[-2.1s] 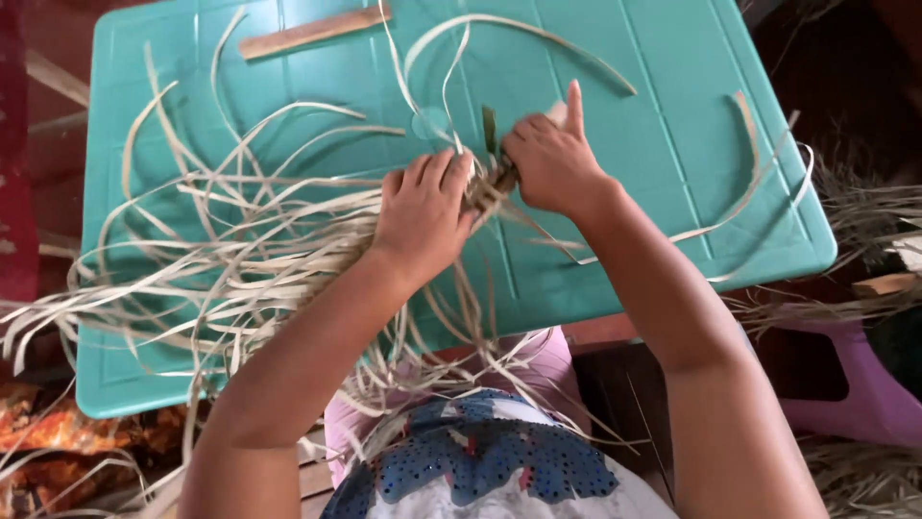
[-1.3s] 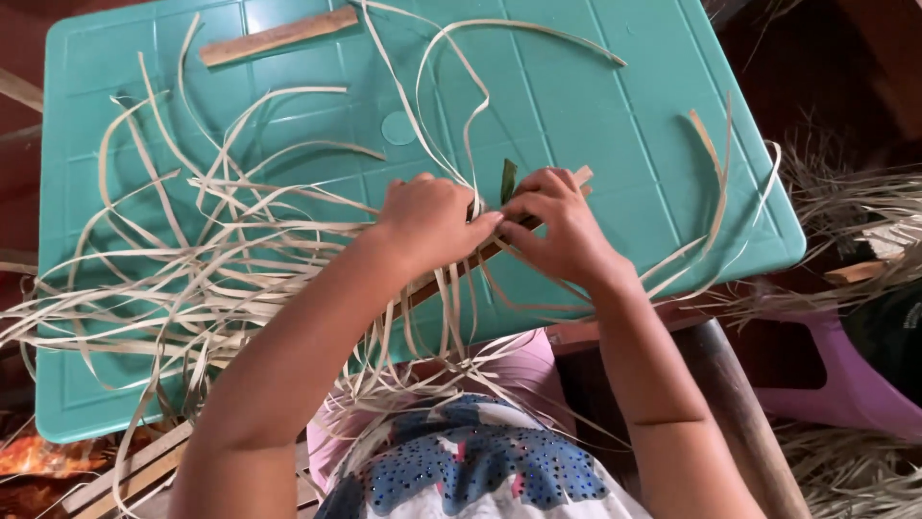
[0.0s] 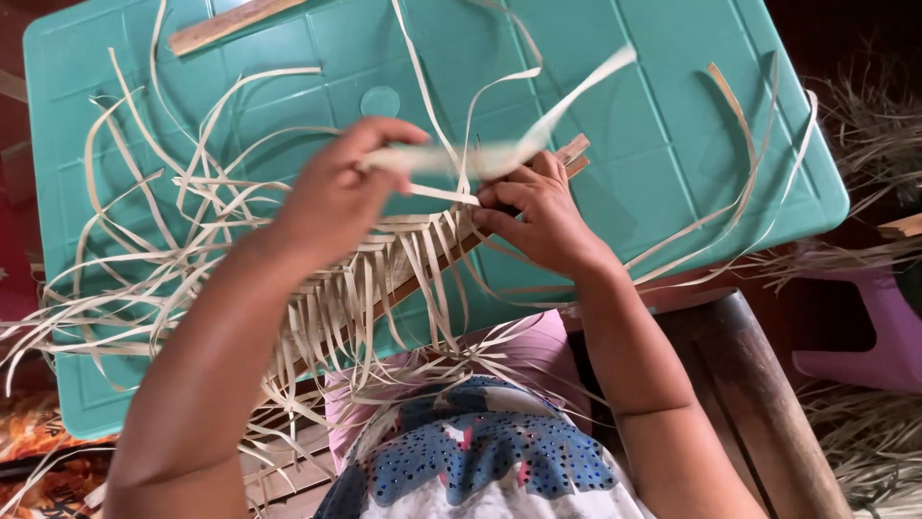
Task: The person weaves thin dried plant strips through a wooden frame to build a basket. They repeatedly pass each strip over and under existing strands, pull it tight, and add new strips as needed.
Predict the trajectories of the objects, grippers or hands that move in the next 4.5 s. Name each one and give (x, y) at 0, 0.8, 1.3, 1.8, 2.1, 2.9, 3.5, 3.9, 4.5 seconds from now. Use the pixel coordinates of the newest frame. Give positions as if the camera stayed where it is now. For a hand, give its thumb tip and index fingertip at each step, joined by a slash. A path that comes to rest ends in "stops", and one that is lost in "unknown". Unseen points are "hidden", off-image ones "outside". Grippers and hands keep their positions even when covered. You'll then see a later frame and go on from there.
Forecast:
woven strip panel on wooden frame: (367, 281) (368, 277) (372, 278) (383, 291) (385, 293) (385, 287) (384, 289) (385, 287) (376, 274)
left hand: (392, 178)/(423, 140) (76, 71)/(89, 75) (326, 183)/(365, 133) (462, 198)/(453, 202) (461, 204)/(455, 204) (449, 206)/(451, 227) (450, 203)/(451, 233) (457, 203)/(454, 230) (459, 190)/(405, 187)

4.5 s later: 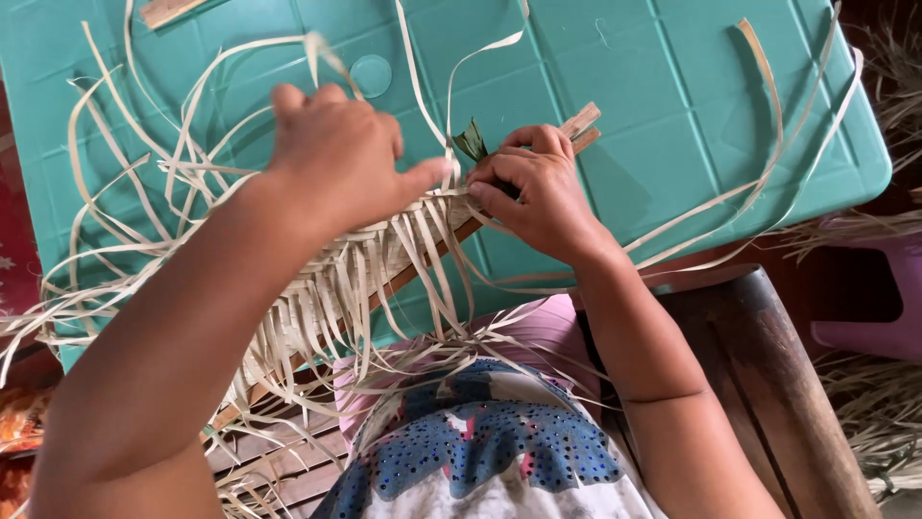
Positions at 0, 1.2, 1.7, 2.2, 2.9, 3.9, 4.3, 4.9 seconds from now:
woven strip panel on wooden frame: (367, 262) (376, 264) (373, 268) (373, 272) (365, 271) (363, 276) (370, 285) (378, 287)
left hand: (453, 169)/(395, 167) (459, 183)/(430, 198) (464, 184)/(431, 200) (465, 198)/(442, 203) (460, 194)/(419, 198) (447, 199)/(441, 197) (443, 183)/(422, 195) (426, 170)/(430, 185)
right hand: (472, 188)/(476, 190) (473, 187)/(480, 181) (476, 209)/(482, 205) (486, 181)/(487, 192) unknown

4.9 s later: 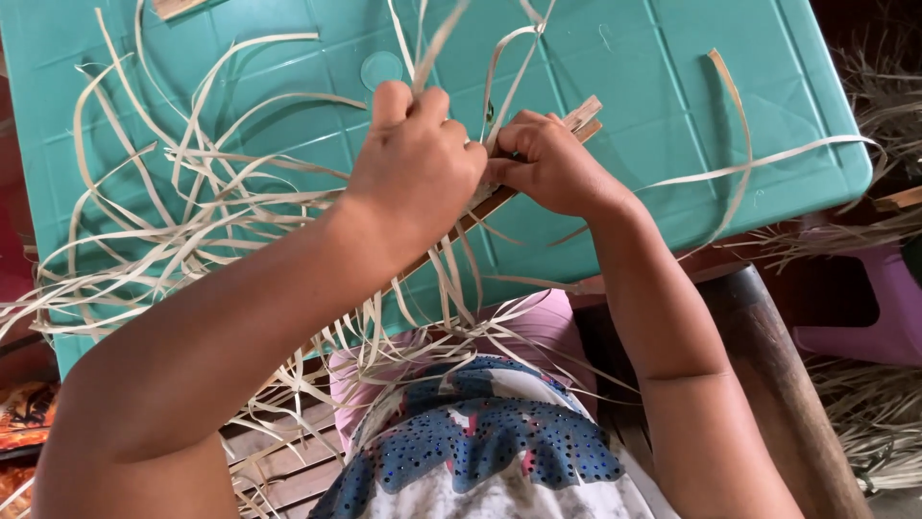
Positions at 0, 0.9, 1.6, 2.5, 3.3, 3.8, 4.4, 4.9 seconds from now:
woven strip panel on wooden frame: (389, 274) (384, 261) (385, 268) (380, 256) (375, 261) (371, 261) (377, 268) (383, 264)
left hand: (439, 159)/(444, 174) (448, 176)/(466, 183) (441, 176)/(470, 192) (452, 168)/(440, 200) (454, 168)/(440, 184) (448, 170)/(438, 188) (463, 178)/(452, 187) (457, 170)/(452, 188)
right hand: (483, 168)/(503, 175) (496, 192)/(499, 187) (498, 180)/(510, 187) (479, 186)/(502, 187) (469, 156)/(481, 142) (450, 223)/(453, 214) (501, 164)/(512, 177) (493, 133)/(498, 142)

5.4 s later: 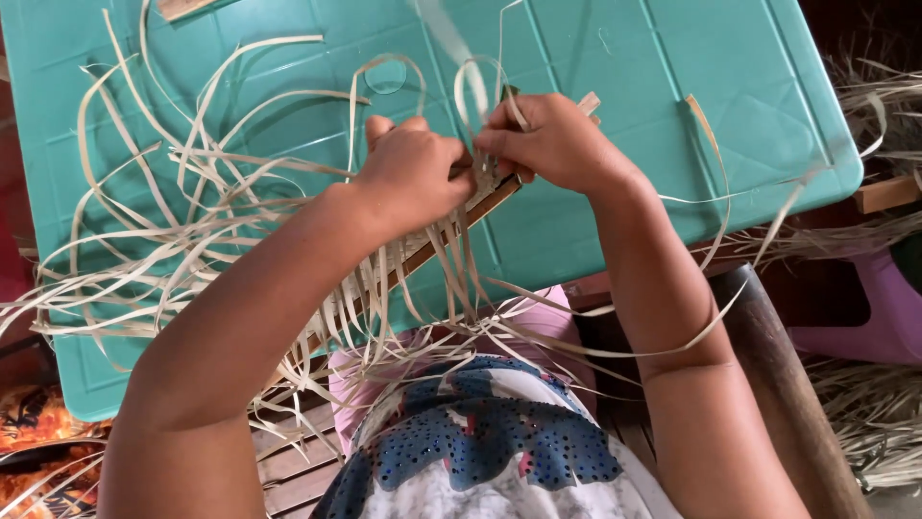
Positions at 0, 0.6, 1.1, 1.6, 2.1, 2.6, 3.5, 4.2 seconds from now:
left hand: (469, 173)/(449, 190) (466, 168)/(458, 184) (466, 163)/(459, 179) (473, 171)/(454, 179) (467, 171)/(462, 182) (455, 171)/(448, 172) (446, 163)/(439, 175) (473, 165)/(461, 176)
right hand: (481, 138)/(495, 154) (485, 226)/(481, 208) (493, 177)/(499, 160) (483, 126)/(498, 115) (521, 150)/(510, 136) (462, 180)/(470, 167) (468, 176)/(488, 175) (488, 175)/(493, 173)

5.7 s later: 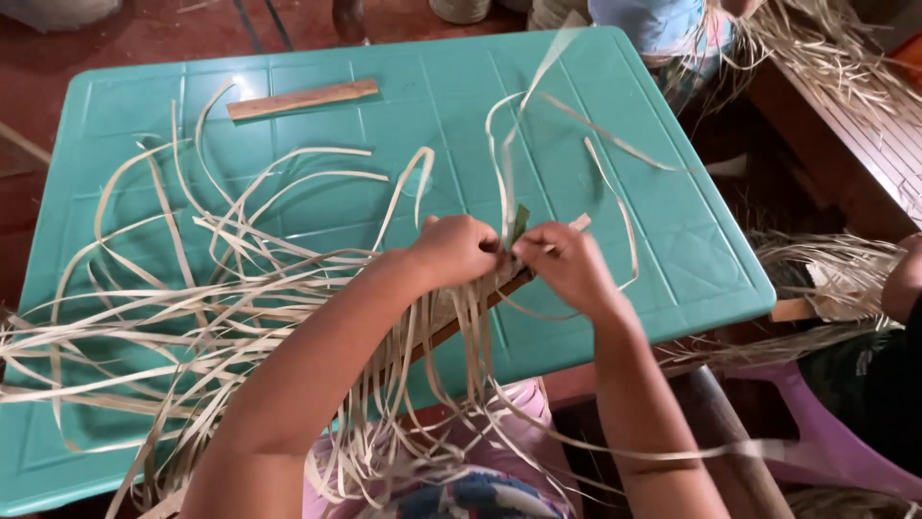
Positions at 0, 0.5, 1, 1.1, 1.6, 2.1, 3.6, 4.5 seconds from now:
woven strip panel on wooden frame: (415, 320) (417, 320) (421, 314) (420, 315) (433, 324) (422, 311) (432, 316) (435, 321)
left hand: (508, 261)/(493, 267) (496, 265)/(491, 263) (501, 271)/(494, 262) (501, 268)/(494, 258) (524, 249)/(504, 234) (515, 206)/(503, 218) (485, 242)/(479, 256) (495, 249)/(495, 249)
right hand: (520, 246)/(521, 246) (503, 255)/(515, 247) (507, 257)/(514, 242) stops

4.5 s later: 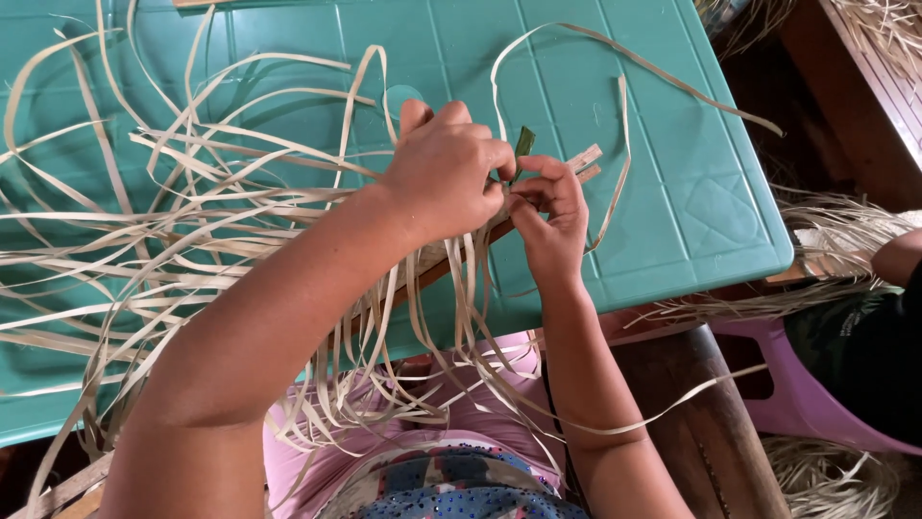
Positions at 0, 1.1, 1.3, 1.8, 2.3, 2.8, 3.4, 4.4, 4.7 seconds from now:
left hand: (492, 182)/(492, 182) (494, 183)/(490, 191) (501, 173)/(494, 182) (495, 173)/(488, 189) (494, 183)/(485, 202) (489, 171)/(474, 190) (487, 177)/(477, 197) (493, 185)/(497, 168) (501, 169)/(492, 181)
right hand: (509, 200)/(520, 162) (509, 198)/(518, 161) (512, 200)/(519, 162) (513, 200)/(510, 184) (515, 193)/(523, 161) stops

